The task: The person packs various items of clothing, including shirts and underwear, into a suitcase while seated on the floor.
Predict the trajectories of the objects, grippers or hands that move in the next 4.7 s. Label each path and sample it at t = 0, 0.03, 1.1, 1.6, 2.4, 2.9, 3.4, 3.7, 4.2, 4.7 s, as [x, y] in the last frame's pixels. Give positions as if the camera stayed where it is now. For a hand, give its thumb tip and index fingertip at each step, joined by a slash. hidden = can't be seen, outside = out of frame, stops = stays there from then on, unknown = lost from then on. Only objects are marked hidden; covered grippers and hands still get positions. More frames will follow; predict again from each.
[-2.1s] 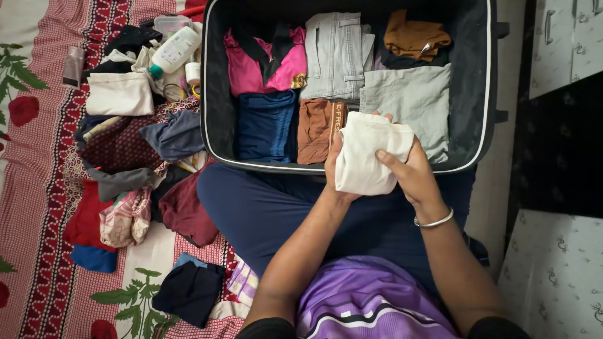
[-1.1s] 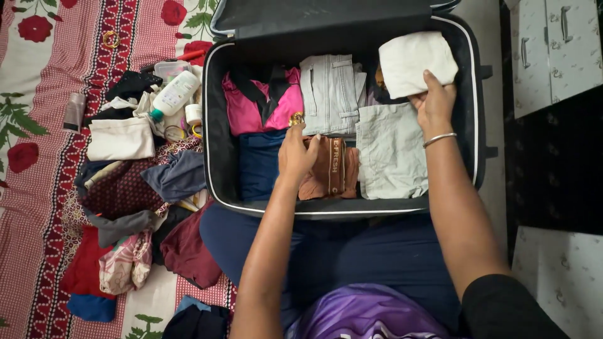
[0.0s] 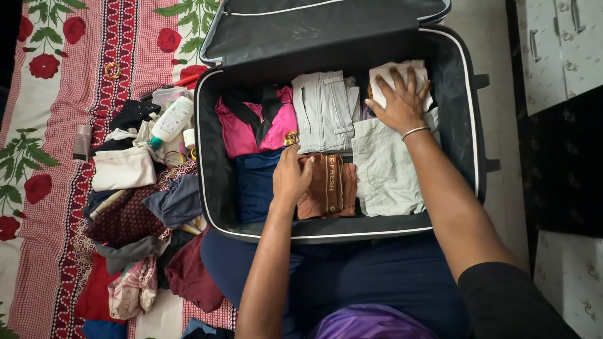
blue-grey tank top: [175, 201] [175, 201] [175, 201] [175, 201] [175, 201] [202, 183] [155, 209] [221, 218] [360, 195] [383, 186]
left hand: [310, 159]/[297, 145] [310, 159]/[297, 145] [305, 160]/[293, 147] [328, 235]/[319, 224] [318, 255]/[309, 243] [197, 201]/[188, 205] [130, 202]/[133, 207] [296, 193]/[288, 201] [311, 183]/[312, 187] [188, 183]/[192, 179]
right hand: [368, 103]/[378, 80] [368, 103]/[378, 80] [352, 254]/[347, 213] [358, 243]/[360, 228] [341, 244]/[349, 222] [331, 235]/[334, 213] [321, 236]/[318, 214] [319, 230]/[316, 200] [421, 172]/[408, 166] [553, 118]/[529, 121]

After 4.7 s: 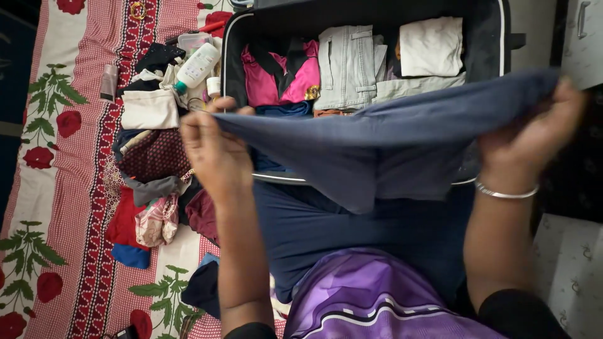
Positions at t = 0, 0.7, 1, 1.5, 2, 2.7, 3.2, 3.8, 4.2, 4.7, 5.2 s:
blue-grey tank top: [386, 139] [362, 135] [355, 142] [355, 146] [358, 148] [363, 152] [361, 151] [373, 136] [380, 159] [400, 128] [425, 87]
left hand: [202, 119]/[206, 115] [273, 147]/[265, 151] [303, 136]/[293, 131] [327, 143]/[327, 123] [359, 140]/[358, 119] [360, 153]/[359, 124] [316, 148]/[301, 134] [272, 128]/[257, 119] [276, 130]/[190, 121] unknown
right hand: [570, 92]/[544, 94] [430, 161]/[431, 163] [406, 148]/[411, 143] [372, 138]/[369, 131] [364, 129]/[368, 122] [375, 132]/[374, 122] [438, 129]/[441, 113] outside/[586, 66] outside/[559, 84] unknown

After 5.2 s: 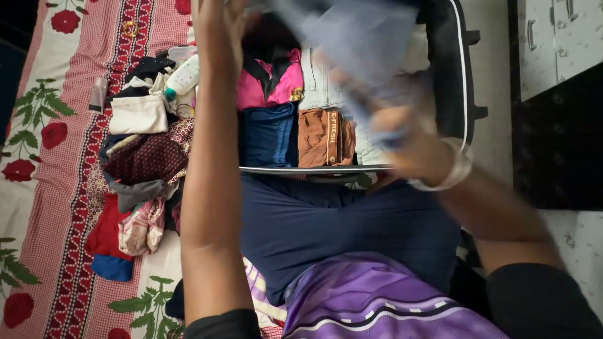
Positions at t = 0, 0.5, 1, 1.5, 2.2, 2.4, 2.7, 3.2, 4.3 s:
blue-grey tank top: [363, 42] [329, 109] [330, 112] [331, 112] [292, 100] [325, 98] [375, 97] [379, 96] [371, 77]
right hand: [355, 117]/[350, 63] [320, 159]/[313, 153] [385, 138]/[383, 126] [388, 107]/[388, 105] [429, 62]/[434, 54] [484, 35]/[484, 31] [506, 37]/[508, 32] [507, 41]/[508, 35] [506, 48]/[510, 40]

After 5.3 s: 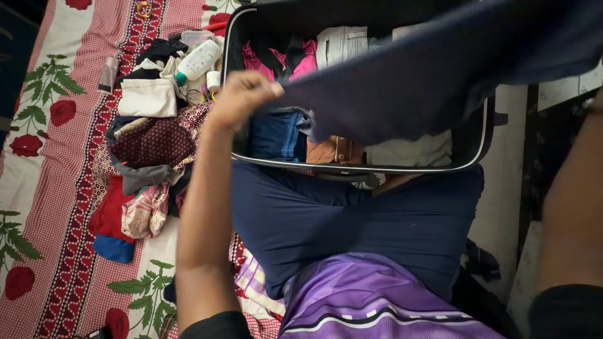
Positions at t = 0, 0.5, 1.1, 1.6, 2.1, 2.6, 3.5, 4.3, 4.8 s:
blue-grey tank top: [405, 80] [361, 14] [365, 92] stops
left hand: [281, 92]/[275, 97] [207, 12]/[201, 24] [278, 148]/[271, 146] [323, 127]/[311, 123] [323, 132]/[315, 130] [325, 132]/[317, 129] [324, 135]/[320, 137] [325, 137]/[314, 138] [323, 134]/[323, 133]
right hand: [551, 58]/[560, 47] [550, 71]/[561, 57] [426, 158]/[432, 152] [432, 109]/[437, 106] [439, 108]/[445, 101] [439, 101]/[444, 95] [431, 106]/[437, 94] [434, 97]/[436, 96] [425, 91]/[432, 86]

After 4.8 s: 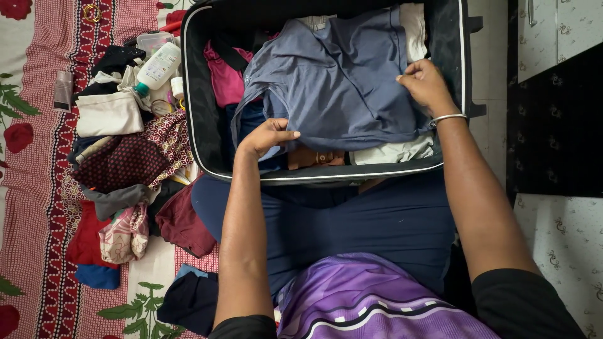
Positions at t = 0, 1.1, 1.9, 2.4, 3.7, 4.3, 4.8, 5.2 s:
blue-grey tank top: [339, 82] [331, 89] [326, 55] [297, 86] [304, 8] [349, 84] [344, 82] [332, 59]
left hand: [298, 135]/[298, 134] [256, 103]/[260, 93] [134, 40]/[117, 11] [207, 50]/outside unknown
right hand: [399, 78]/[406, 72] [396, 121]/[406, 105] [538, 9]/outside [494, 8]/outside outside [490, 116]/[486, 109] [477, 101]/[463, 90] [425, 2]/outside

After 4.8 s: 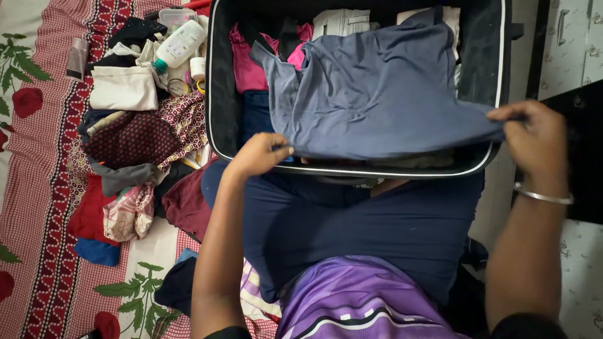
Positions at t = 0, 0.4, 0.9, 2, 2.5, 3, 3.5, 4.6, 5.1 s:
blue-grey tank top: [372, 94] [360, 67] [359, 59] [357, 61] [349, 65] [336, 63] [336, 65] [328, 81] [326, 78]
left hand: [291, 151]/[286, 149] [271, 62]/[272, 68] [275, 56]/[264, 49] [316, 112]/[310, 109] [314, 112]/[308, 109] [313, 111]/[307, 109] [376, 87]/[360, 60] [377, 109]/[367, 105] [363, 91]/[350, 79]
right hand: [511, 128]/[498, 115] [465, 18]/[453, 13] [452, 15]/[450, 11] [431, 65]/[436, 62] [399, 71]/[399, 60] [391, 65]/[397, 59] [398, 64]/[411, 55] [373, 55]/[378, 43] [377, 79]/[392, 72]

